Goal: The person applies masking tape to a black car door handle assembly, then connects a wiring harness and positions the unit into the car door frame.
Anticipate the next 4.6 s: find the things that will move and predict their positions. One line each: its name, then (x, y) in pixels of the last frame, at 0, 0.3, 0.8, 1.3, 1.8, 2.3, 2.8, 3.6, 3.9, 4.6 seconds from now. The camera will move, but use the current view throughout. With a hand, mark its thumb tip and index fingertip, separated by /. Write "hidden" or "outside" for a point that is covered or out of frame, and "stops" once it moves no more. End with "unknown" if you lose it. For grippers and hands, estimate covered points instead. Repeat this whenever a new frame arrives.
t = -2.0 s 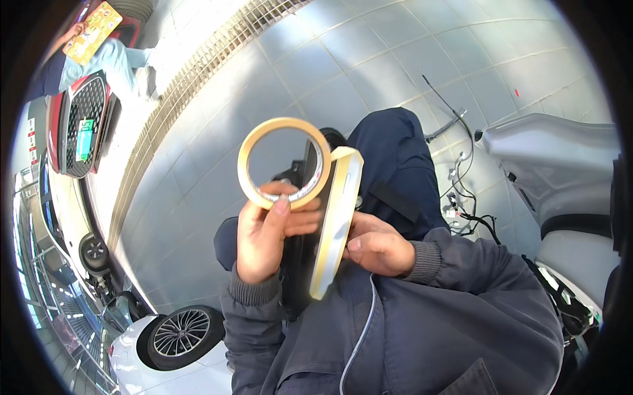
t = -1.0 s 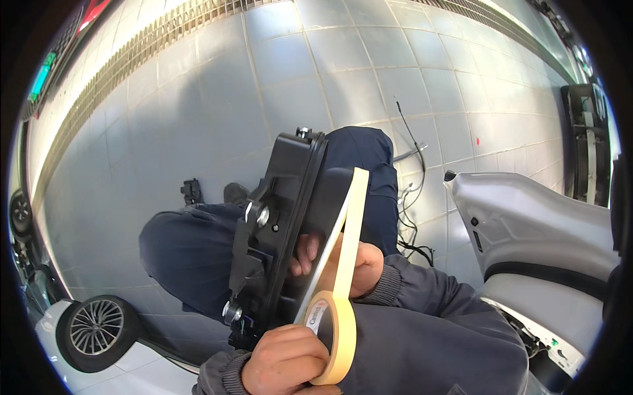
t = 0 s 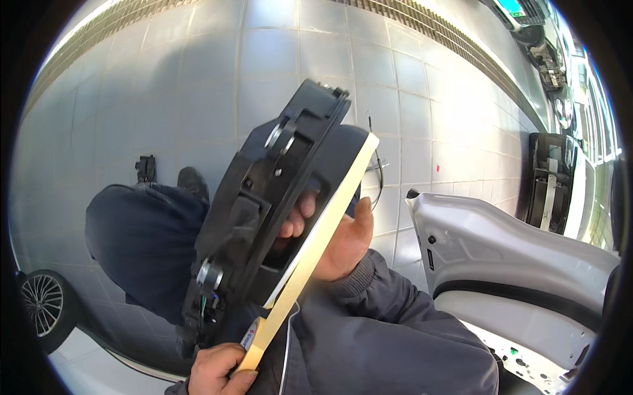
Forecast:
roll of yellow masking tape: (249, 348) (250, 331) (252, 327) (254, 325) (254, 318) (256, 279) (262, 242) (247, 241) (267, 229) (127, 360)
black car door handle assembly: (272, 212) (271, 215) (267, 222) (264, 222) (264, 219) (257, 195) (260, 185) (253, 185) (246, 184) (261, 174)
left hand: (260, 370)/(255, 357) (257, 357)/(249, 348) (260, 352)/(255, 335) (258, 345)/(255, 331) (253, 330)/(255, 326) (255, 280)/(258, 291) (269, 248)/(280, 252) (276, 235)/(267, 241) (277, 226)/(274, 236) outside/(206, 367)
right hand: (379, 198)/(312, 209) (388, 185)/(324, 192) (398, 182)/(328, 184) (395, 181)/(322, 185) (403, 177)/(329, 171) (411, 145)/(351, 146) (414, 148)/(368, 148) (406, 172)/(367, 169) (396, 169)/(358, 163) (408, 88)/(325, 69)

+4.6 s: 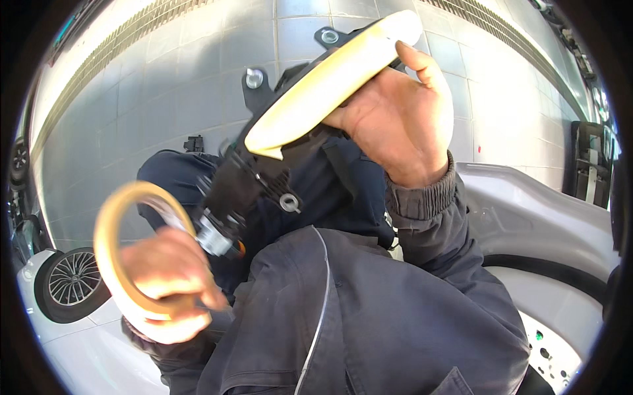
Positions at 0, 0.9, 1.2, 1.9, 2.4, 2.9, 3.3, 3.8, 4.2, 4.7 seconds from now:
roll of yellow masking tape: (146, 251) (192, 163) (186, 172) (185, 231) (192, 230) (205, 230) (222, 230) stops
black car door handle assembly: (292, 123) (266, 142) (284, 145) (311, 145) (318, 147) (320, 148) (317, 147) (309, 149) stops
left hand: (212, 320)/(216, 269) (247, 160)/(209, 120) (240, 188)/(214, 175) (206, 238)/(198, 233) (338, 126)/(332, 71) (384, 125)/(358, 56) (277, 223)/(278, 143) (276, 210)/(258, 172) (268, 207)/(259, 173) (288, 230)/(269, 182)
right hand: (409, 43)/(339, 37) (307, 43)/(279, 51) (353, 78)/(310, 70) (375, 109)/(340, 85) (366, 126)/(339, 85) (348, 138)/(329, 96) (359, 140)/(330, 88) (357, 137)/(330, 87) unknown

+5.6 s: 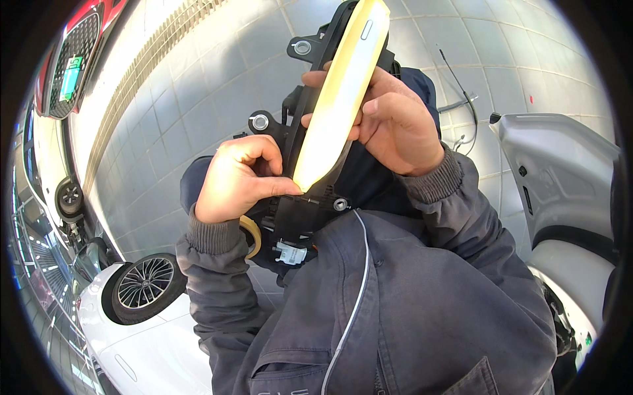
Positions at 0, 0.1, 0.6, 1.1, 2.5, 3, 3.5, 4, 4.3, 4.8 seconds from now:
left hand: (297, 189)/(276, 175) (300, 186)/(279, 177) (309, 164)/(291, 171) (321, 176)/(289, 177) (316, 169)/(290, 135) (286, 160)/(283, 122) (305, 159)/(292, 116) (273, 89)/(275, 43) (306, 38)/(317, 7) (308, 80)/(308, 37)
right hand: (368, 105)/(325, 62) (368, 104)/(326, 62) (370, 98)/(331, 62) (371, 103)/(333, 62) (354, 141)/(327, 71) (361, 140)/(319, 70) (367, 134)/(324, 68) (363, 148)/(316, 72) (352, 172)/(302, 81) (352, 168)/(304, 77)

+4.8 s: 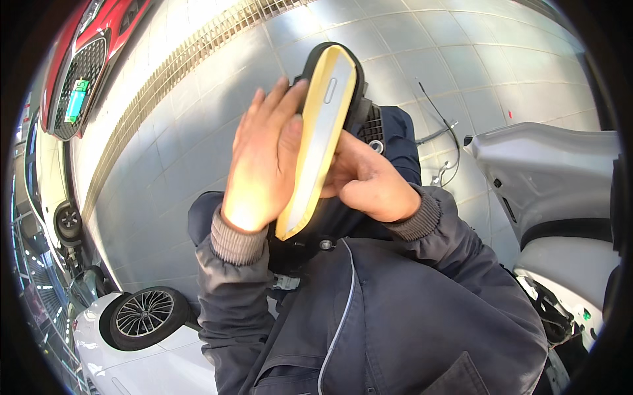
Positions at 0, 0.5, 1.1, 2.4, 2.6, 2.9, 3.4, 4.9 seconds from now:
black car door handle assembly: (312, 176) (299, 174) (296, 175) (294, 170) (293, 175) (287, 175) (284, 172) (300, 162)
left hand: (299, 127)/(298, 91) (262, 160)/(254, 109) (294, 49)/(308, 21) (294, 140)/(236, 99) (288, 122)/(251, 90) (275, 89)/(257, 72) (245, 96)/(250, 88) (241, 130)/(294, 97)
right hand: (336, 196)/(296, 124) (326, 201)/(275, 130) (304, 202)/(264, 148) (312, 199)/(254, 139) (306, 203)/(250, 141) (296, 204)/(244, 144) (298, 200)/(252, 146) (329, 118)/(344, 46)

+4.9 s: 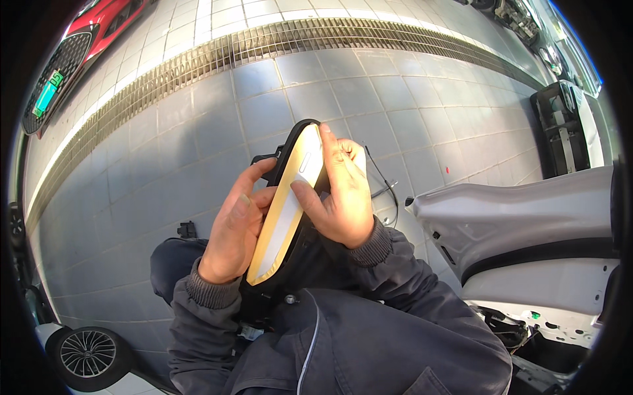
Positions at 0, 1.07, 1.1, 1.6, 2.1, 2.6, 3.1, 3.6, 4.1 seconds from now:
black car door handle assembly: (280, 225) (277, 232) (277, 232) (280, 235) (283, 231) (285, 227) (282, 234) (280, 235) (271, 240)
left hand: (240, 194)/(272, 163) (232, 195)/(271, 169) (233, 194)/(272, 169) (236, 203)/(278, 173) (246, 196)/(282, 169) (252, 193)/(278, 167) (250, 195)/(276, 167) (253, 200)/(277, 159) (238, 175)/(276, 155)
right hand: (301, 186)/(326, 125) (318, 154)/(318, 119) (316, 154)/(312, 120) (326, 168)/(308, 140) (328, 168)/(315, 139) (308, 198)/(321, 128) (315, 178)/(313, 138) (308, 134)/(304, 139) (288, 162)/(297, 129)

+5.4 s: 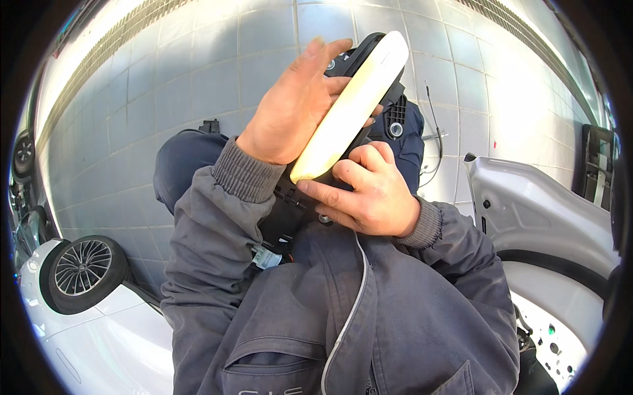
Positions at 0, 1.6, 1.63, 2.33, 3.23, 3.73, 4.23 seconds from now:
black car door handle assembly: (321, 148) (340, 139) (341, 138) (303, 146) (431, 185) (453, 189) (424, 178)
left hand: (311, 36)/(354, 49) (300, 41)/(343, 55) (299, 41)/(341, 55) (292, 20)/(323, 43) (426, 319)/(445, 257) (420, 338)/(438, 262) (316, 15)/(380, 98)
right hand: (327, 210)/(302, 186) (357, 175)/(341, 136) (360, 169)/(347, 129) (348, 155)/(346, 141) (522, 209)/(475, 150) (488, 254)/(489, 179) (490, 171)/(485, 85)

